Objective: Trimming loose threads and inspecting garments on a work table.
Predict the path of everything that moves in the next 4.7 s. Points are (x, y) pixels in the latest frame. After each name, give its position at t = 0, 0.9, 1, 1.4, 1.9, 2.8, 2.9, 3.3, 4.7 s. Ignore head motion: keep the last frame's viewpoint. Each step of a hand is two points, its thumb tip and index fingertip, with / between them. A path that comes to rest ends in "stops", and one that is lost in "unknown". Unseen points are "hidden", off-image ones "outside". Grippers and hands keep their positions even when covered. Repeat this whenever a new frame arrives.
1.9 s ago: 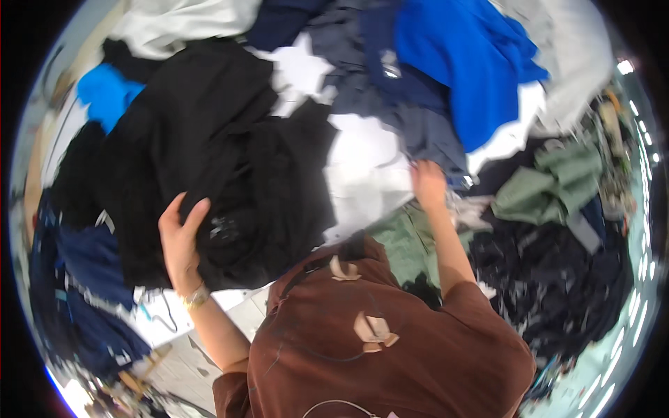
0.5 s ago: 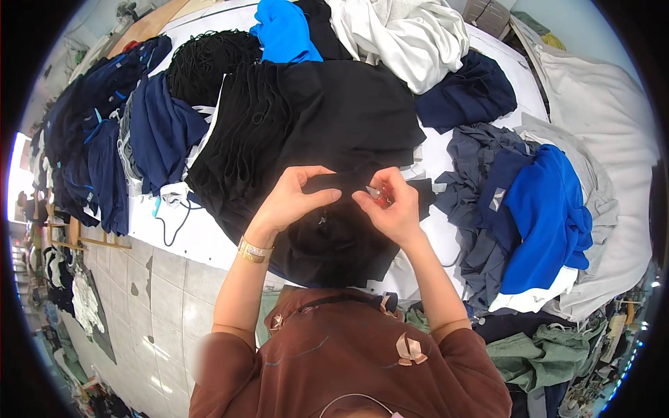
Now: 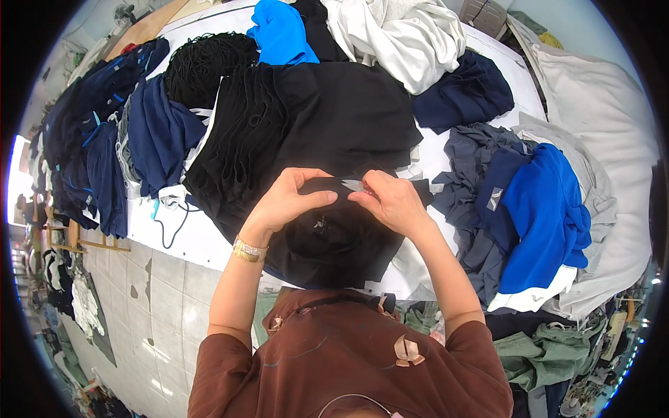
black shorts with grey logo: (337, 225) (340, 230) (337, 232) (328, 234) (323, 231) (321, 227) stops
red-handled thread snips: (360, 187) (370, 191) (363, 192) (379, 196) (358, 201) (355, 197) (355, 197) (353, 193) (373, 185)
left hand: (334, 198)/(338, 189) (339, 201)/(334, 191) (337, 203)/(334, 192) (336, 204)/(336, 197) (335, 200)/(331, 188) (329, 200)/(335, 193) (329, 201)/(335, 194) (328, 201)/(324, 193) (325, 200)/(328, 191)
right hand: (350, 198)/(371, 189) (354, 193)/(356, 192) (349, 194)/(354, 197) (352, 198)/(353, 201) (343, 203)/(352, 196) (347, 207)/(365, 197) (347, 208)/(365, 197) (345, 203)/(365, 195) (348, 192)/(352, 180)

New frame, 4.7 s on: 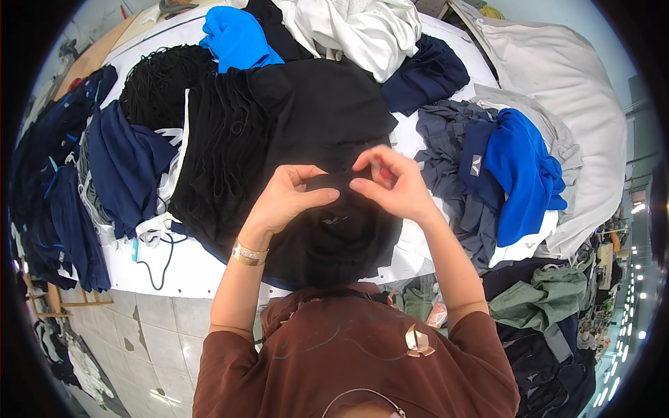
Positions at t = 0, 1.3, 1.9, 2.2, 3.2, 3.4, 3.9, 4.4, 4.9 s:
red-handled thread snips: (380, 171) (351, 184) (364, 160) (374, 167) (357, 178) (356, 179) (369, 168) (385, 155) (388, 146)
left hand: (336, 195)/(335, 186) (331, 192)/(330, 183) (325, 184)/(326, 181) (323, 180)/(328, 184) (318, 172)/(328, 182) (321, 175)/(331, 185) (317, 167)/(329, 182) (302, 173)/(314, 186) (316, 226)/(311, 208)
right hand: (358, 183)/(359, 170) (346, 195)/(366, 185) (346, 173)/(345, 179) (354, 172)/(355, 163) (352, 190)/(370, 178) (351, 191)/(371, 178) (351, 187)/(357, 167) (362, 166)/(369, 161) (364, 156)/(372, 153)

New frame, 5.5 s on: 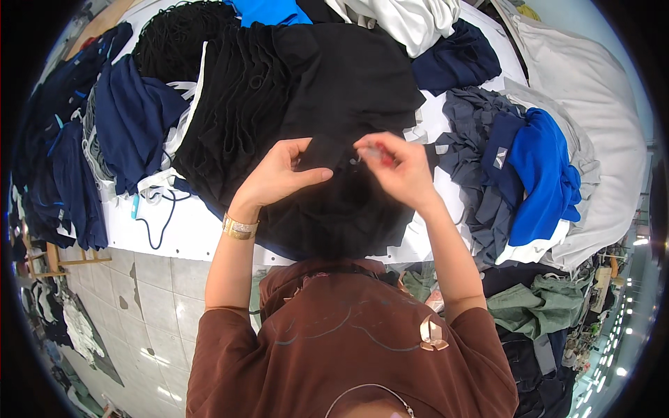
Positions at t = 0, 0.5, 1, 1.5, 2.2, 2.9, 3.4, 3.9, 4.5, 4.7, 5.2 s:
black shorts with grey logo: (343, 193) (344, 192) (341, 194) (340, 193) (342, 194) (346, 192) (351, 195) (363, 195) (369, 189) (357, 194) (341, 192)
red-handled thread snips: (379, 155) (387, 142) (369, 162) (366, 164) (369, 155) (395, 137) (447, 189) (460, 186) (467, 185) (442, 167) (342, 135)
left hand: (332, 178)/(335, 157) (337, 177)/(336, 163) (339, 174)/(344, 164) (339, 178)/(343, 166) (342, 175)/(343, 166) (333, 213)/(326, 191) (300, 201)/(307, 205) (290, 196)/(291, 199) (295, 190)/(290, 192) (304, 176)/(293, 182) (294, 136)/(283, 152)
right hand: (366, 157)/(364, 145) (377, 146)/(380, 132) (364, 175)/(382, 161) (360, 176)/(383, 165) (361, 174)/(380, 161) (371, 144)/(401, 145) (445, 173)/(441, 164) (444, 176)/(447, 178) (444, 181)/(451, 185) (426, 165)/(439, 174) (335, 145)/(328, 142)

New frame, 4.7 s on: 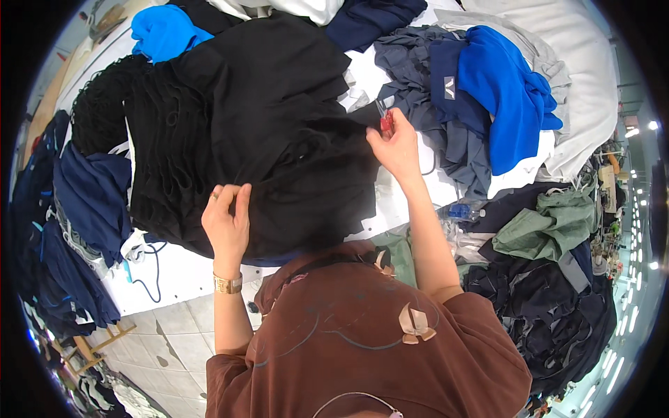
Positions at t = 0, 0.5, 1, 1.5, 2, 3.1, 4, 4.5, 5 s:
black shorts with grey logo: (305, 183) (289, 185) (264, 164) (278, 180) (298, 184) (301, 203) (240, 157) (256, 140) (262, 134)
red-handled thread snips: (386, 120) (266, 133) (369, 47) (348, 75) (362, 169) (405, 153) (135, 86) (423, 154) (426, 171)
left hand: (246, 187)/(240, 196) (218, 155)/(217, 173) (122, 148)/(147, 153) (185, 154)/(178, 161) (274, 184)/(257, 139) (243, 216)/(230, 210) (153, 210)/(137, 210) (155, 180)/(120, 181) (391, 184)/(397, 171)
right hand: (368, 125)/(386, 129) (260, 145)/(259, 144) (339, 64)/(359, 74) (325, 97)/(338, 100) (353, 184)/(372, 173) (392, 164)/(400, 149) (141, 92)/(132, 91) (416, 152)/(417, 147) (421, 176)/(425, 163)

